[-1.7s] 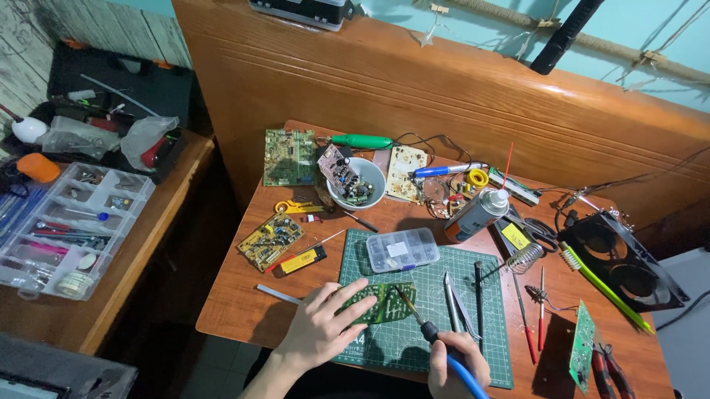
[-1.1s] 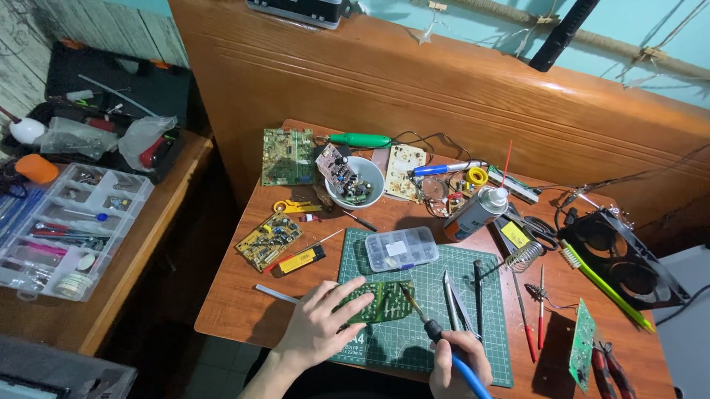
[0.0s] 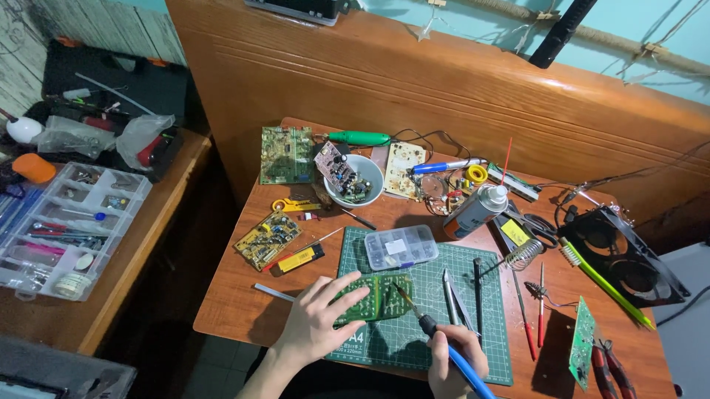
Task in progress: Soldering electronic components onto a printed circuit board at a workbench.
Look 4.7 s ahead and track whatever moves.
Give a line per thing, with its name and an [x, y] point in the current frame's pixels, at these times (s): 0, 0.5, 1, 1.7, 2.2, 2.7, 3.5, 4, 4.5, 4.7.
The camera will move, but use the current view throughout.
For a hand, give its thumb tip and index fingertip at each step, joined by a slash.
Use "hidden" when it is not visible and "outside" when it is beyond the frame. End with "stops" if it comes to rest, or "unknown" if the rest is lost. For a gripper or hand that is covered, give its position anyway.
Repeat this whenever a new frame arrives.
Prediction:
right hand: [441, 331]/[439, 328] [441, 330]/[438, 329] [437, 328]/[436, 324] [437, 334]/[438, 331] [432, 338]/[432, 335] [429, 339]/[430, 335] [429, 339]/[429, 335] [430, 339]/[431, 336] stops

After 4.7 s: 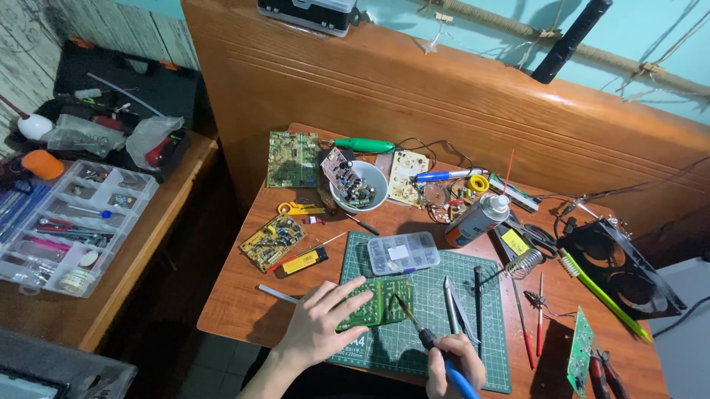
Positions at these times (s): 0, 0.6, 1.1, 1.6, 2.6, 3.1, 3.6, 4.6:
left hand: [366, 328]/[370, 294] [366, 328]/[368, 289] [366, 329]/[362, 277] [365, 328]/[365, 280] stops
right hand: [435, 346]/[434, 343] [436, 342]/[435, 341] [426, 347]/[426, 342] [419, 342]/[420, 336] [424, 340]/[425, 339] [426, 339]/[425, 336] stops

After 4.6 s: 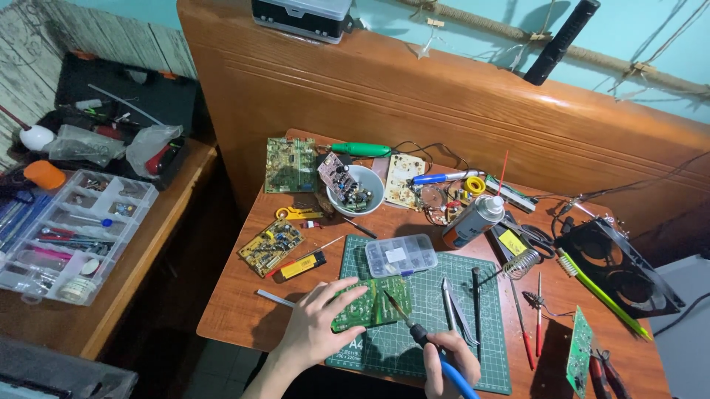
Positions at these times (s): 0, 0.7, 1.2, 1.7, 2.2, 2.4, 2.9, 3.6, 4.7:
right hand: [428, 342]/[426, 340] [438, 341]/[436, 340] [453, 352]/[443, 341] [442, 342]/[443, 340] [429, 342]/[438, 337] [432, 339]/[438, 337] [437, 342]/[438, 345] [415, 345]/[418, 349] [414, 348]/[416, 352]

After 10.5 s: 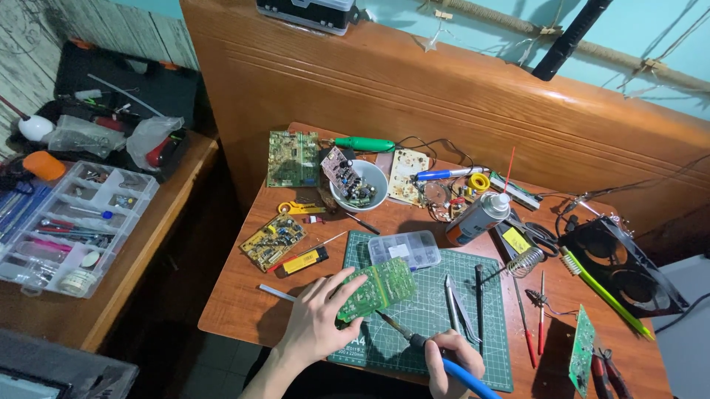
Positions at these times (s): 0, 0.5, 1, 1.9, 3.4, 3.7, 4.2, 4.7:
right hand: [430, 339]/[429, 349] [430, 339]/[429, 350] [427, 338]/[428, 349] [426, 338]/[427, 349] [428, 338]/[426, 348] [428, 338]/[427, 347] [430, 337]/[428, 349] [449, 337]/[439, 344]

